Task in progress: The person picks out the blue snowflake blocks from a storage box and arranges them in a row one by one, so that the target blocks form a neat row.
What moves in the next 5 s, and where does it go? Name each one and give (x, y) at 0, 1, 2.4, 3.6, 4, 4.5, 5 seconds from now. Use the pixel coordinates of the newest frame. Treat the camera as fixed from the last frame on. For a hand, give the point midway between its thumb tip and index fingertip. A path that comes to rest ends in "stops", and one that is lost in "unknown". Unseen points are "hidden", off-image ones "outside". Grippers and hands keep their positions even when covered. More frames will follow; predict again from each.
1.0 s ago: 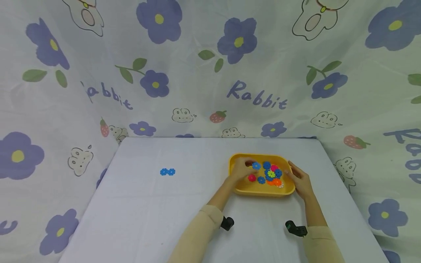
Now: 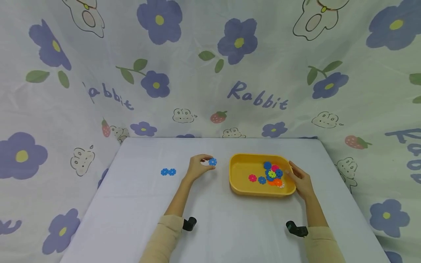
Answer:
blue snowflake block: (212, 162) (186, 168) (179, 168) stops
left hand: (210, 163) (181, 169) (174, 169) (172, 172) (171, 172) (167, 169) (164, 166)

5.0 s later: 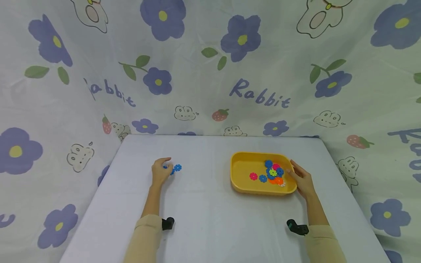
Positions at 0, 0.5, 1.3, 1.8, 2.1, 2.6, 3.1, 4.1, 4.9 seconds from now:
left hand: (165, 163) (176, 167) (167, 164) (155, 159) (164, 156) (192, 160) (224, 159) (265, 174) (270, 180)

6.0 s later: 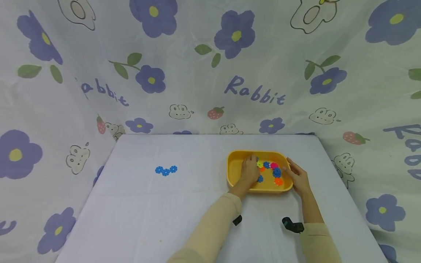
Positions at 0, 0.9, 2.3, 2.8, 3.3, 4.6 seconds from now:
blue snowflake block: hidden hidden (258, 170) (259, 167) (250, 161) (195, 165)
left hand: (255, 165) (258, 171) (258, 179) (257, 165) (250, 162) (191, 169)

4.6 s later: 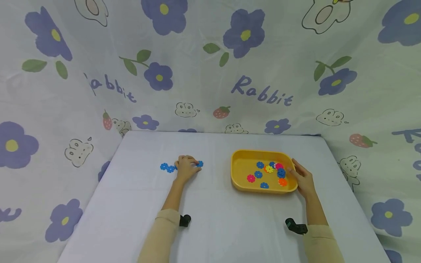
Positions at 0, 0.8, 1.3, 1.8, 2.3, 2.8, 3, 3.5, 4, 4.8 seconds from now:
blue snowflake block: (199, 164) (196, 165) (190, 166) (188, 165) stops
left hand: (195, 167) (193, 165) (187, 167) (184, 166) (182, 167) (182, 167) (182, 167) (182, 168) (167, 164) (162, 169)

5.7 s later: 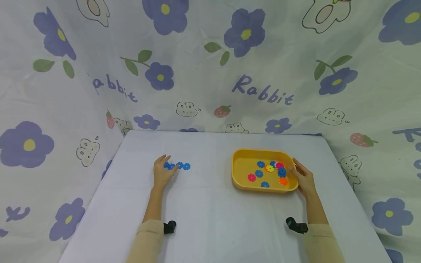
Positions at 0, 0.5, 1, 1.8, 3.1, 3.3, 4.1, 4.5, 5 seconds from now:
blue snowflake block: (261, 164) (261, 164) (261, 164) (262, 166) (266, 168) (264, 168) (262, 169) (262, 164) (247, 155)
left hand: (170, 162) (226, 155) (255, 162) (264, 169) (262, 170) (261, 169) (262, 171) (262, 166) (247, 156)

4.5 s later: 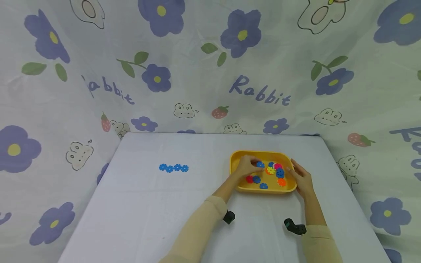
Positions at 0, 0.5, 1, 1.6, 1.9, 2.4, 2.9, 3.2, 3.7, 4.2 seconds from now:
blue snowflake block: (261, 165) (245, 156) (217, 153) (200, 163) (198, 164) (195, 165) stops
left hand: (260, 167) (245, 157) (215, 153) (198, 164) (196, 166) (192, 167) stops

